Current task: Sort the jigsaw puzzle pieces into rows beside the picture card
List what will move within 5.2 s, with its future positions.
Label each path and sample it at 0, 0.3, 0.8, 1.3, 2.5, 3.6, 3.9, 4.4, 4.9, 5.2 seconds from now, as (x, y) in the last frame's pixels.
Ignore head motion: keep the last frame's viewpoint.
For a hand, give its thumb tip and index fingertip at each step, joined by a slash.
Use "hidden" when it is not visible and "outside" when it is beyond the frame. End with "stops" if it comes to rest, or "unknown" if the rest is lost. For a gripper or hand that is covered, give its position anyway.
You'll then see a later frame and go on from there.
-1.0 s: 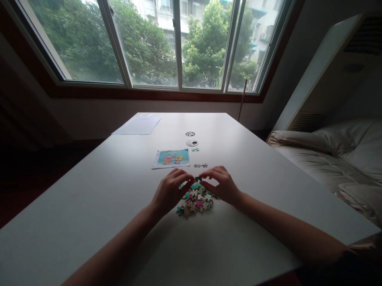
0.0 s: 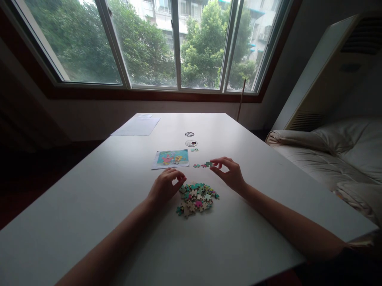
green jigsaw piece: (208, 164) (205, 159) (201, 148) stops
left hand: (184, 179)/(184, 180) (184, 177)/(184, 180) (185, 177)/(184, 179) (185, 176)/(184, 180) (184, 177)/(184, 180) (184, 191)/(186, 190) (183, 192)/(185, 191) (185, 190)/(186, 188) (183, 186)/(181, 187) (190, 180)/(188, 179)
right hand: (212, 169)/(211, 163) (209, 163)/(208, 158) (202, 149)/(202, 147) (202, 149)/(202, 148) (207, 154)/(205, 152) (212, 183)/(208, 183) (212, 182)/(208, 181) (212, 181)/(208, 181) (211, 181)/(208, 181) (209, 185)/(203, 184)

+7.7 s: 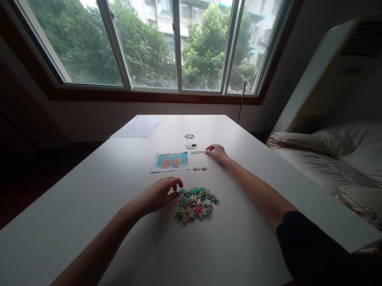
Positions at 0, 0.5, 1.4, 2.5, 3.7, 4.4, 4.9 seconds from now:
green jigsaw piece: hidden hidden hidden hidden (201, 191) (212, 173) (213, 173)
left hand: (180, 194)/(182, 190) (181, 200)/(180, 190) (173, 202)/(175, 192) (164, 207)/(165, 205) (201, 194)/(199, 193) (176, 189)/(177, 191) (175, 190)/(177, 192)
right hand: (206, 152)/(207, 150) (206, 152)/(207, 151) (211, 156)/(209, 154) (213, 183)/(210, 182) (205, 196)/(204, 194) (219, 175)/(218, 175) (220, 175)/(218, 174)

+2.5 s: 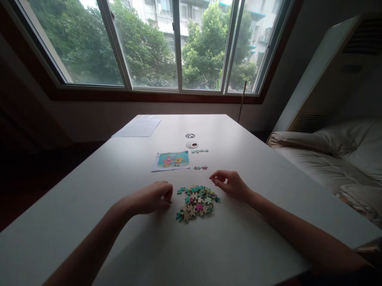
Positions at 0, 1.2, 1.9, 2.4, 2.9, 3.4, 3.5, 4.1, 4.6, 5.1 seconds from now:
green jigsaw piece: hidden (202, 188) (213, 170) (214, 170) (212, 151) stops
left hand: (166, 204)/(166, 202) (202, 191)/(200, 190) (177, 187)/(178, 189) (177, 188)/(179, 190) (175, 187)/(177, 189) (176, 187)/(178, 189) (176, 186)/(178, 190) (180, 191)/(180, 189) (174, 190)/(175, 190) (179, 186)/(178, 186)
right hand: (214, 181)/(211, 180) (206, 193)/(205, 191) (220, 172)/(219, 172) (221, 173)/(219, 171) (215, 151)/(215, 152) (213, 150)/(213, 150) (213, 150)/(213, 150) (213, 154)/(211, 155) (211, 181)/(207, 182) (206, 188)/(204, 189)

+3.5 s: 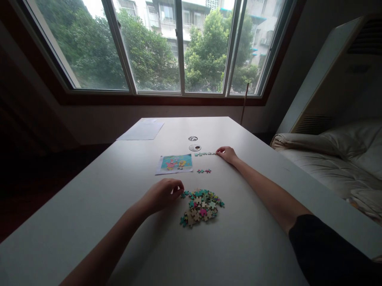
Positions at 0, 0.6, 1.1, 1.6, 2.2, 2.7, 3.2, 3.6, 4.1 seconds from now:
teal jigsaw piece: (186, 194) (186, 193) (182, 194) (186, 188) (203, 192) (207, 182) (216, 168) stops
left hand: (180, 191)/(182, 194) (185, 196)/(184, 193) (178, 194)/(179, 194) (184, 191)/(182, 191) (202, 192)/(198, 191) (194, 189)/(194, 188) (183, 190)/(187, 192) stops
right hand: (217, 153)/(217, 153) (217, 158)/(215, 158) (215, 186)/(212, 186) (211, 193)/(208, 194) (209, 193)/(208, 192) (215, 181)/(213, 182) (223, 170)/(221, 170) (220, 170)/(219, 170) (221, 171)/(218, 170)

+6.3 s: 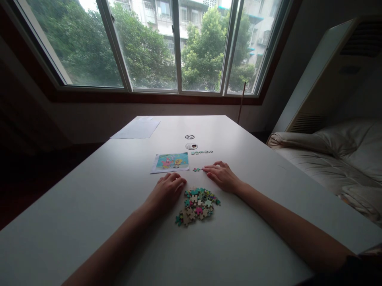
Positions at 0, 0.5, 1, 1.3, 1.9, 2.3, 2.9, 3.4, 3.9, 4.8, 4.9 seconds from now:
dark green jigsaw piece: hidden hidden hidden hidden hidden hidden hidden hidden (185, 197) (192, 194) (195, 193)
left hand: (182, 185)/(186, 184) (183, 185)/(187, 184) (182, 186)/(186, 185) (182, 186)/(186, 185) (182, 188)/(187, 187) (188, 196)/(192, 195) (185, 203)/(189, 200) (184, 203)/(188, 202) (183, 205)/(187, 203) (188, 196)/(189, 195) (192, 195)/(191, 194)
right hand: (208, 174)/(203, 170) (208, 175)/(202, 170) (218, 170)/(213, 168) (217, 171)/(211, 170) (216, 171)/(211, 169) (211, 180)/(207, 178) (202, 200)/(197, 197) (202, 201)/(197, 199) (201, 201)/(196, 199) (201, 198)/(197, 195) (201, 196)/(199, 192)

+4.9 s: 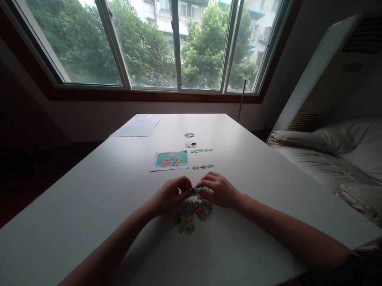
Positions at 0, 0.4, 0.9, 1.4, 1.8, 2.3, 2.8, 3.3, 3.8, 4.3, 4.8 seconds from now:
dark green jigsaw piece: (193, 191) (194, 189) (196, 188) (207, 169) (209, 166) (212, 163) (220, 165) (218, 165) (218, 165) (218, 164) hidden
teal jigsaw piece: hidden hidden hidden hidden hidden hidden hidden hidden (194, 186) (196, 188) (205, 171)
left hand: (191, 193)/(190, 191) (195, 193)/(192, 190) (196, 192)/(193, 188) (190, 189)/(191, 187) (190, 189)/(191, 188) (189, 189)/(192, 189) (189, 189)/(190, 189) (189, 188)/(189, 189) (192, 190)/(192, 185) (197, 191)/(195, 187) (186, 184)/(187, 182)
right hand: (199, 194)/(197, 190) (200, 191)/(200, 190) (201, 189)/(200, 188) (213, 172)/(211, 171) (216, 169)/(214, 167) (219, 165)/(217, 163) (224, 164)/(223, 164) (220, 167)/(216, 167) (211, 176)/(207, 175) (201, 188)/(200, 187) (212, 172)/(210, 172)

